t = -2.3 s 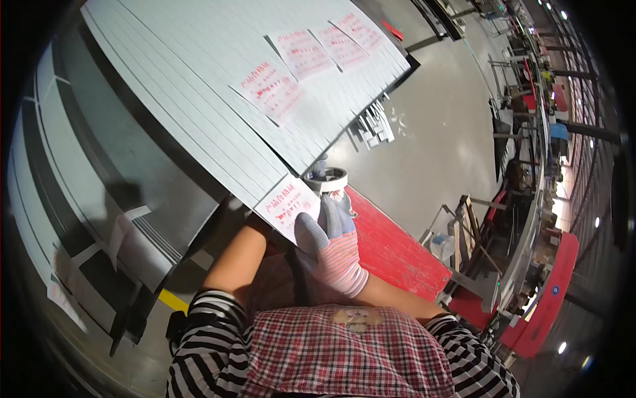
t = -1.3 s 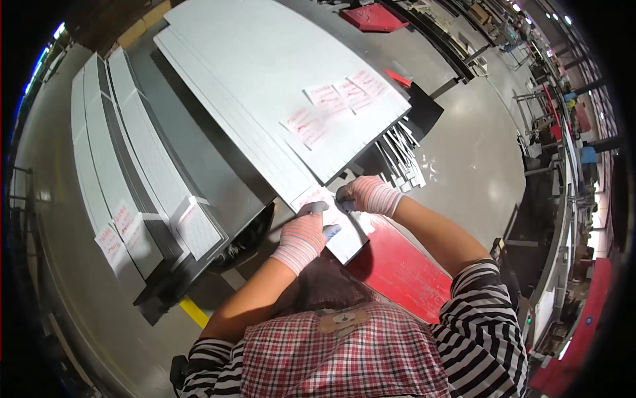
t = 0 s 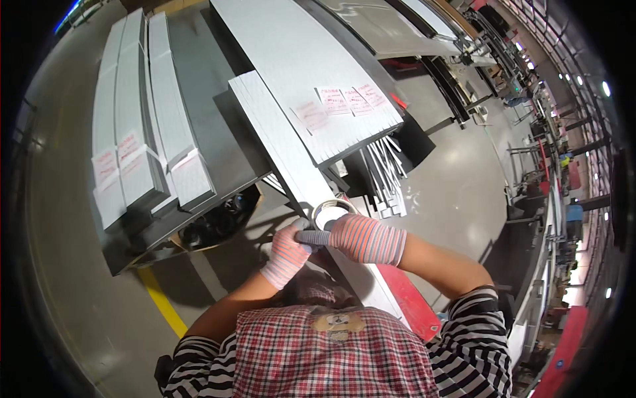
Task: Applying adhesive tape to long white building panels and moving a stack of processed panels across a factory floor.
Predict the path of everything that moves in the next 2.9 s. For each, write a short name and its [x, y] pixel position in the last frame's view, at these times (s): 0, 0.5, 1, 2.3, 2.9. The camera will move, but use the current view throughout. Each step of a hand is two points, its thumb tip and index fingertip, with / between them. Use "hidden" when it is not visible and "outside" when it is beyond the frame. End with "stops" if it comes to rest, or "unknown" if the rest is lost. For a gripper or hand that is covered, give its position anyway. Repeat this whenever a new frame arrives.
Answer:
roll of white tape: [333, 215] [335, 179] [329, 182] [333, 175] hidden
bundle of long white panels: [303, 184] [309, 179] [289, 174] [288, 159] [329, 215]
left hand: [322, 241]/[314, 232] [300, 221]/[297, 220] [309, 184]/[318, 184] [320, 194]/[311, 191] [334, 244]/[318, 238]
right hand: [339, 243]/[308, 231] [341, 189]/[350, 167] [307, 228]/[316, 193] [337, 182]/[339, 181] [359, 227]/[359, 221]

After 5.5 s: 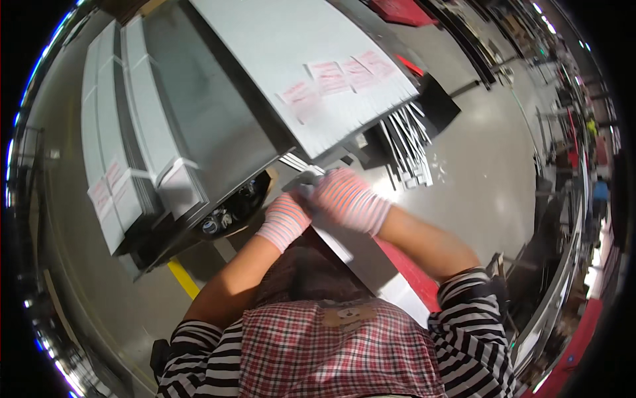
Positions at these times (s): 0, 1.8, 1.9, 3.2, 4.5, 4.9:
bundle of long white panels: [363, 261] [413, 350] [367, 341] [342, 271] [137, 76] [137, 76]
left hand: [306, 205]/[304, 193] [299, 317]/[309, 287] [293, 310]/[298, 278] [294, 261]/[356, 232] [317, 211]/[314, 201] [352, 203]/[343, 190]
right hand: [318, 204]/[312, 192] [428, 392]/[434, 357] [377, 389]/[393, 353] [426, 349]/[428, 334] [400, 245]/[404, 244] [408, 224]/[413, 213]

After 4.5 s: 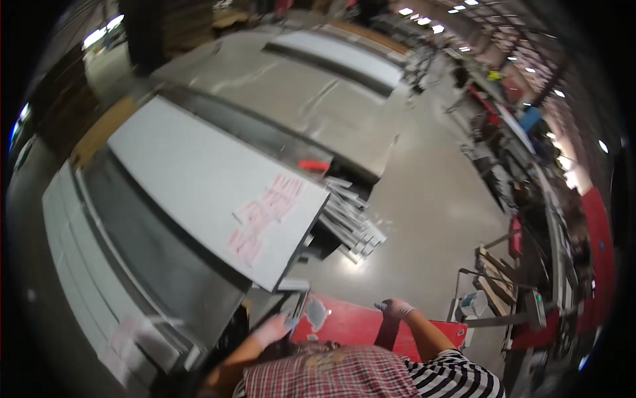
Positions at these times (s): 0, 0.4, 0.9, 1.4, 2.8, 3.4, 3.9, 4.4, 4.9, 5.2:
roll of white tape: hidden [393, 268] [371, 293] [371, 293] [353, 285] [318, 261] [306, 269] [313, 262] [321, 254] [328, 275]
bundle of long white panels: [179, 204] [179, 204] [179, 204] [195, 210] [247, 248] [242, 250] [235, 256] [231, 250] [238, 253] [267, 264]
left hand: [297, 321]/[290, 313] [320, 302]/[309, 295] [254, 266]/[249, 249] [243, 258]/[250, 251] [355, 309]/[347, 311] [311, 315]/[302, 314] [305, 301]/[304, 293] [306, 301]/[298, 288] [307, 295]/[298, 291] [295, 294]/[290, 294]
right hand: [380, 307]/[384, 303] [375, 291]/[374, 280] [306, 303]/[311, 294] [305, 259]/[279, 270] [366, 306]/[354, 301] [330, 301]/[326, 275] [322, 318]/[313, 292] [326, 301]/[318, 282] [326, 257]/[324, 254] [337, 284]/[333, 278]

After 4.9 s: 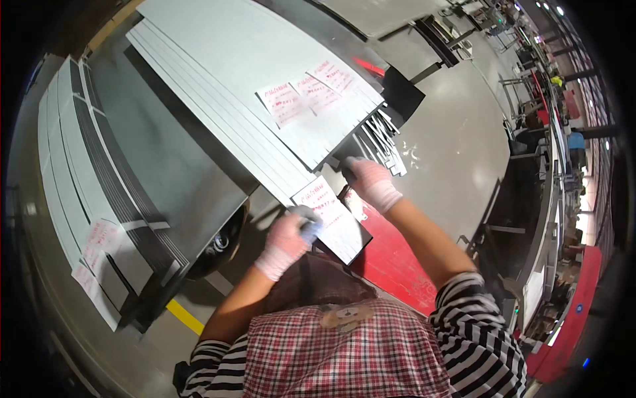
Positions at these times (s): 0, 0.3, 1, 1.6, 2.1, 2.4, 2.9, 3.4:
roll of white tape: [350, 169] [352, 199] [357, 234] [336, 178] [328, 179] [333, 228] [341, 196] [354, 174]
bundle of long white panels: [243, 144] [278, 164] [311, 199] [305, 195] [286, 198] [288, 184] [306, 157] [308, 164]
left hand: [318, 218]/[308, 208] [302, 210]/[296, 207] [344, 249]/[325, 243] [314, 228]/[306, 226] [317, 197]/[318, 192] [319, 235]/[309, 230] [343, 211]/[321, 197] [312, 198]/[305, 199]
right hand: [352, 175]/[350, 169] [357, 213]/[354, 204] [358, 246]/[338, 243] [358, 201]/[362, 172] [328, 245]/[328, 209] [329, 235]/[333, 201] [352, 188]/[344, 183] [358, 165]/[356, 155]

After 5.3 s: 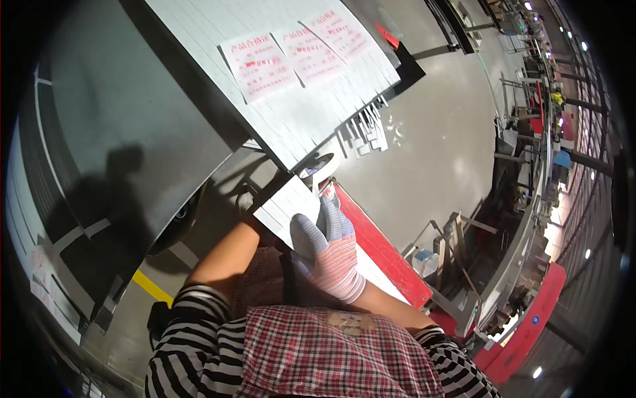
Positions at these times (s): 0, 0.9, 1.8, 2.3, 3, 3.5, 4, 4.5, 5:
roll of white tape: [318, 166] [328, 191] hidden hidden hidden hidden hidden hidden hidden
bundle of long white panels: [343, 254] [340, 239] [371, 283] [391, 293] [389, 298] [392, 302] [407, 338] [451, 349] [243, 355]
left hand: [304, 175]/[306, 161] [314, 209]/[289, 192] [364, 291]/[389, 266] [372, 302]/[404, 287] [372, 301]/[403, 288] [374, 300]/[407, 289] [381, 338]/[415, 317] [292, 344]/[289, 337] [247, 332]/[229, 304]
right hand: [299, 251]/[300, 214] [323, 178]/[319, 172] [375, 328]/[373, 320] outside outside outside [389, 332]/[395, 322] [457, 346]/[481, 321] [254, 352]/[240, 326]

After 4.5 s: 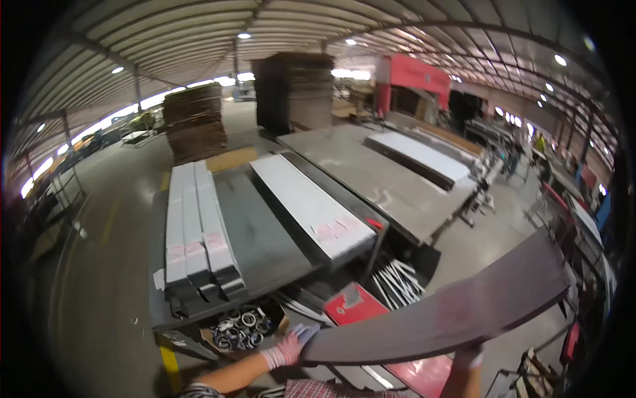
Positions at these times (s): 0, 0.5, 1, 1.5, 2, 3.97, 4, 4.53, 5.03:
roll of white tape: hidden hidden hidden hidden [354, 287] [389, 293] [389, 293] [399, 285] [379, 260]
bundle of long white panels: [437, 318] [290, 342] [390, 335] [317, 289] [239, 222] stops
bundle of long white panels: [298, 204] [298, 204] [298, 204] [298, 204] [298, 204] [332, 212] [332, 212] [355, 214] [335, 207]
left hand: [318, 364]/[318, 328] [287, 355]/[286, 331] [352, 347]/[365, 315] [299, 293]/[313, 272] [281, 256]/[275, 249] [340, 273]/[350, 269] [340, 275]/[350, 269] [380, 273]/[379, 268] [365, 265]/[367, 263]
right hand: [460, 332]/[472, 308] [287, 352]/[289, 328] [511, 354]/[529, 313] [423, 371]/[427, 362] [352, 292]/[355, 286] [393, 288]/[371, 295] [390, 293]/[374, 299] [403, 297]/[403, 293] [387, 273]/[384, 269]

